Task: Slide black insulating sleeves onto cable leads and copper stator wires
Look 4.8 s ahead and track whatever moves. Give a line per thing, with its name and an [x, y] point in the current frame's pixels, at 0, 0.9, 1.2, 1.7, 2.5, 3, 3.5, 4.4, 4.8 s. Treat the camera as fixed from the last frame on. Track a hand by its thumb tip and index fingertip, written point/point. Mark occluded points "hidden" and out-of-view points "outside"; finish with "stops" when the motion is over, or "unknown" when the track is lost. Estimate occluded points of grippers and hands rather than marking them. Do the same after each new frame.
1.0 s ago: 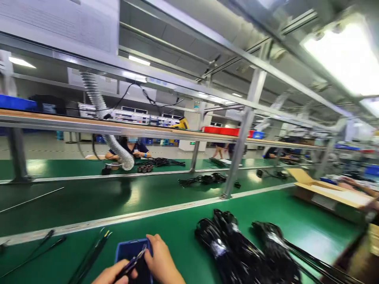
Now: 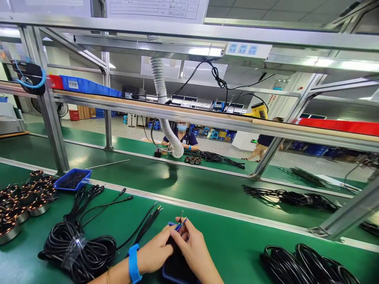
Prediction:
black cables with colored leads: [178, 227] [162, 229] [160, 227] [163, 230] [161, 231] [165, 233] stops
left hand: [174, 251]/[188, 231] [172, 233]/[171, 237] [170, 230]/[168, 237] [172, 232]/[169, 243] [170, 231]/[168, 241] [174, 236]/[170, 246] [175, 237]/[170, 248] [174, 241]/[170, 246] [178, 251]/[170, 246]
right hand: [171, 230]/[172, 222] [179, 251]/[173, 250] [182, 245]/[177, 249] [179, 236]/[176, 237] [179, 241]/[172, 234] [178, 238]/[174, 236] [179, 237]/[176, 235] [177, 240]/[170, 241] [176, 246]/[171, 250]

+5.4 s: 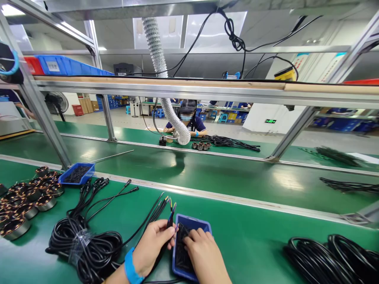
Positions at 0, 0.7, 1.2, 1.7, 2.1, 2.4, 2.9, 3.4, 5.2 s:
black cables with colored leads: [170, 222] [174, 230] [175, 231] [173, 233] [172, 236] [171, 239] [173, 235] [174, 240] hidden
left hand: [180, 230]/[179, 232] [182, 242]/[178, 244] [184, 241]/[179, 245] [185, 240]/[178, 244] [184, 242]/[179, 247] [184, 245]/[180, 250] [186, 240]/[181, 247] [186, 246]/[182, 252] unknown
right hand: [190, 243]/[185, 243] [192, 232]/[189, 237] [188, 235]/[185, 240] [194, 236]/[188, 237] [194, 240]/[186, 242] [193, 242]/[187, 246] [194, 231]/[193, 236] [191, 237]/[191, 249] unknown

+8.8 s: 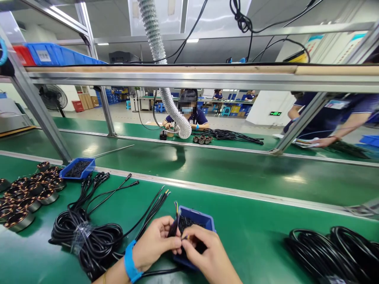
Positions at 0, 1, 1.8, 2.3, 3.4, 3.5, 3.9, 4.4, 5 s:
black cables with colored leads: [174, 228] [179, 231] [171, 232] [171, 235] [171, 240] [170, 239] [171, 234] [170, 237] [170, 239]
left hand: [188, 243]/[178, 238] [191, 237]/[192, 233] [187, 232]/[181, 237] [184, 237]/[183, 242] [182, 238]/[183, 240] [182, 237]/[183, 239] [183, 231]/[179, 238] [187, 237]/[182, 242] [187, 236]/[182, 241]
right hand: [180, 245]/[182, 254] [194, 226]/[189, 228] [199, 235]/[191, 233] [198, 240]/[190, 237] [194, 236]/[190, 237] [192, 236]/[188, 236] [194, 229]/[193, 225] [193, 232]/[190, 230] [193, 232]/[191, 232]

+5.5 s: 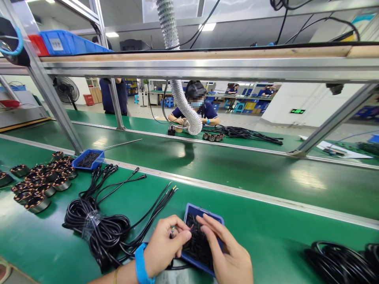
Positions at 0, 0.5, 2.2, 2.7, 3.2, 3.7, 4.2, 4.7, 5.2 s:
black cables with colored leads: [176, 233] [179, 241] outside [190, 264] [190, 248] [189, 227] [193, 218] [193, 221] [193, 223]
left hand: [196, 231]/[189, 235] [199, 240]/[193, 244] outside [203, 272]/[200, 275] [200, 264]/[195, 242] [194, 229]/[191, 224] [208, 219]/[202, 224] [204, 226]/[199, 230] [203, 227]/[201, 232]

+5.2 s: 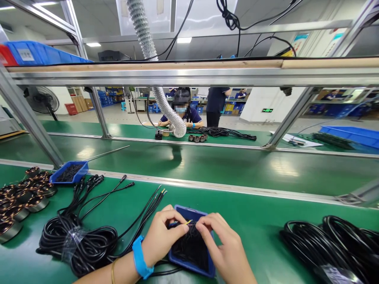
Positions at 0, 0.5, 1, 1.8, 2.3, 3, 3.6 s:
left hand: [188, 227]/[187, 232] [188, 224]/[189, 227] [192, 229]/[190, 233] [194, 231]/[193, 235] [188, 230]/[190, 231] [194, 232]/[185, 227] [184, 212]/[187, 218]
right hand: [200, 224]/[198, 231] [192, 226]/[190, 230] [199, 221]/[196, 222] [197, 221]/[190, 223] [196, 225]/[186, 219] [191, 230]/[191, 224] [200, 237]/[196, 249]

